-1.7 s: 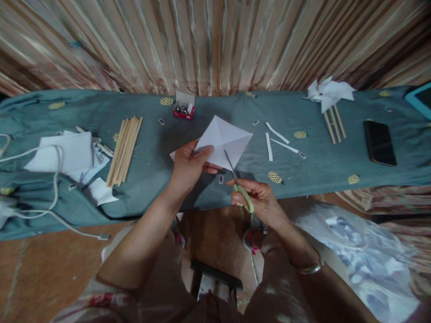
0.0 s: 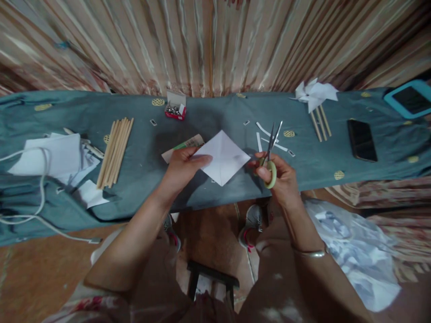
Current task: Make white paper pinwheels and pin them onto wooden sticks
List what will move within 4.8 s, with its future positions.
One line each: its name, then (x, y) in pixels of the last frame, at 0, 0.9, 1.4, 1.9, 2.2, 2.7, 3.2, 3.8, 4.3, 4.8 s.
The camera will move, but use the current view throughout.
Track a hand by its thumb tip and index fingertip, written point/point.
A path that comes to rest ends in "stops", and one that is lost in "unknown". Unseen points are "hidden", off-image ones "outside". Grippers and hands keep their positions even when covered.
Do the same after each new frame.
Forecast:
white paper square: (222, 158) (227, 151) (216, 139) (207, 136) (209, 138) (212, 139) (212, 139) (213, 140) (219, 144) (222, 146)
green-handled scissors: (269, 158) (257, 157) (244, 169) (229, 191) (231, 188) (231, 186) (230, 187) (231, 186) stops
left hand: (212, 158)/(211, 159) (237, 162)/(230, 166) (222, 148)/(212, 154) (211, 144)/(207, 149) (216, 147)/(210, 148) (218, 149)/(212, 148) (218, 148)/(212, 147) (218, 152)/(214, 151) (224, 156)/(218, 155) (226, 158)/(221, 154)
right hand: (253, 170)/(254, 159) (238, 164)/(246, 159) (230, 176)/(233, 171) (221, 205)/(219, 197) (223, 202)/(219, 195) (222, 201)/(220, 195) (222, 201)/(221, 195) (222, 202)/(222, 194) (224, 201)/(224, 195) (226, 199)/(225, 193)

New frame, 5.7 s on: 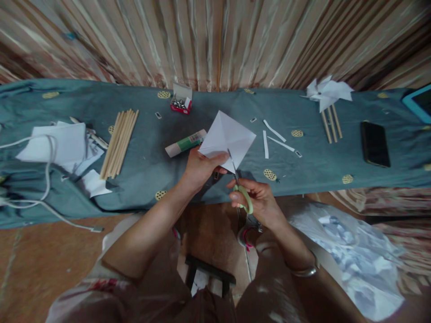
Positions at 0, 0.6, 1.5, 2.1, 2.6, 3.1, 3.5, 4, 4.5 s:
white paper square: (227, 142) (229, 142) (240, 154) (245, 166) (258, 152) (242, 146) (215, 129) (210, 127) (214, 129)
green-handled scissors: (238, 181) (238, 182) (289, 147) (281, 143) (298, 140) (277, 140) (257, 141) (235, 166) (235, 169)
left hand: (232, 156)/(226, 151) (232, 155)/(226, 152) (235, 167)/(232, 163) (237, 175)/(234, 174) (233, 167)/(228, 169) (242, 155)/(237, 158) (210, 125)/(211, 126) (206, 121)/(211, 127) (207, 128)/(215, 129)
right hand: (228, 196)/(228, 191) (227, 196)/(228, 191) (279, 151)/(271, 149) (257, 153)/(265, 146) (274, 144)/(282, 140) (256, 140)/(263, 141) (256, 138)/(240, 146) (231, 176)/(226, 176) (229, 179)/(226, 178)

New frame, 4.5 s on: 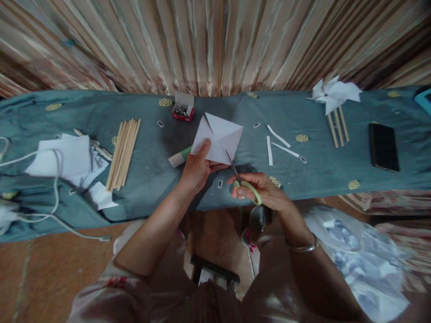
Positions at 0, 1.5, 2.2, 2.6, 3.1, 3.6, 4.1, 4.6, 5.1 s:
white paper square: (218, 139) (219, 140) (221, 142) (222, 142) (222, 142) (215, 138) (235, 162) (239, 167) (232, 153)
green-handled scissors: (239, 180) (239, 180) (238, 179) (239, 179) (239, 178) (247, 185) (277, 162) (272, 162) (265, 160)
left hand: (211, 138)/(218, 138) (211, 142)/(218, 136) (213, 144)/(222, 139) (214, 145)/(222, 139) (217, 142)/(223, 141) (205, 141)/(213, 133) (232, 158)/(230, 157) (227, 150)/(234, 159) (245, 167)/(239, 164)
right hand: (234, 192)/(230, 188) (230, 196)/(230, 188) (230, 197)/(231, 188) (230, 193)/(232, 190) (230, 196)/(232, 191) (241, 199)/(238, 194) (266, 167)/(260, 164) (255, 170)/(256, 163) (245, 164)/(252, 159)

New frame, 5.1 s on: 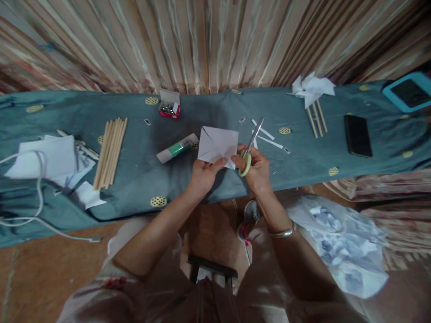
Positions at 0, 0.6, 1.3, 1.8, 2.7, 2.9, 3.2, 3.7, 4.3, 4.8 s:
white paper square: (218, 146) (200, 131) (207, 134) (208, 134) (212, 134) (212, 135) (214, 135) (216, 137) (213, 137) (232, 158)
green-handled scissors: (248, 151) (232, 174) (230, 173) (230, 172) (230, 171) (230, 171) (231, 169) (232, 170) (234, 180) (264, 157)
left hand: (229, 159)/(225, 156) (208, 144)/(201, 155) (213, 148)/(208, 153) (214, 148)/(209, 153) (217, 149)/(212, 150) (216, 150)/(211, 151) (218, 151)/(209, 158) (220, 153)/(212, 156) (219, 152)/(213, 149) (228, 169)/(218, 145)
right hand: (229, 156)/(237, 151) (224, 182)/(223, 181) (222, 184)/(225, 186) (223, 185)/(224, 186) (222, 186)/(225, 184) (222, 186)/(224, 183) (222, 185)/(225, 183) (223, 183)/(225, 184) (222, 192)/(225, 187) (262, 167)/(268, 154)

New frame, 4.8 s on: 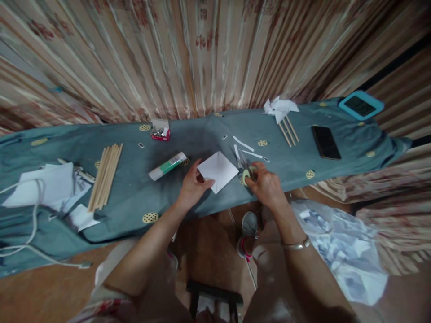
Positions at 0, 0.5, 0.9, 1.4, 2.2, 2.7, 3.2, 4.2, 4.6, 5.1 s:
white paper square: (218, 171) (223, 180) stops
green-handled scissors: (245, 168) (252, 161) stops
green and white glue stick: (170, 165) (170, 165) (170, 165) (169, 163) (246, 164) (254, 165) (247, 166) (229, 166) (226, 166) (226, 169)
translucent white glue cap: (154, 175) (154, 175) (154, 175) (153, 174) (165, 169) stops
left hand: (215, 181)/(205, 161) (210, 186)/(213, 172) (201, 202)/(206, 194) (164, 174)/(162, 169) (172, 172)/(174, 163) (197, 177)/(204, 166) (224, 200)/(227, 185) stops
right hand: (247, 177)/(250, 165) (240, 169)/(234, 162) (219, 182)/(214, 171) (218, 180)/(216, 166) (243, 161)/(242, 167) (256, 157)/(251, 164) (234, 169)/(236, 168) (220, 172)/(227, 173) (218, 173)/(225, 174) (218, 176)/(225, 176)

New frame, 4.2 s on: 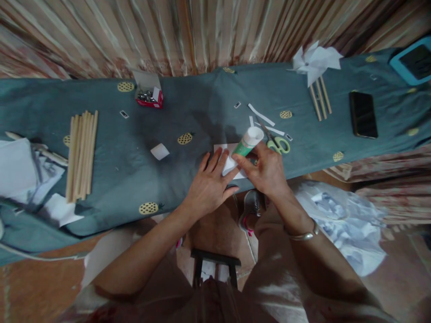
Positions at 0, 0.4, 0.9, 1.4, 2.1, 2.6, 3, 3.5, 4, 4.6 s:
green and white glue stick: (245, 145) (241, 146) (242, 150) (248, 152) (251, 145) (242, 147) (242, 151) (247, 146) (242, 146) (279, 137)
right hand: (232, 154)/(241, 154) (231, 155)/(239, 156) (231, 159)/(238, 158) (236, 162)/(243, 161) (237, 156)/(244, 155) (231, 157)/(238, 156) (231, 161)/(238, 158) (235, 158)/(241, 155) (229, 158)/(236, 155) (278, 132)/(271, 138)

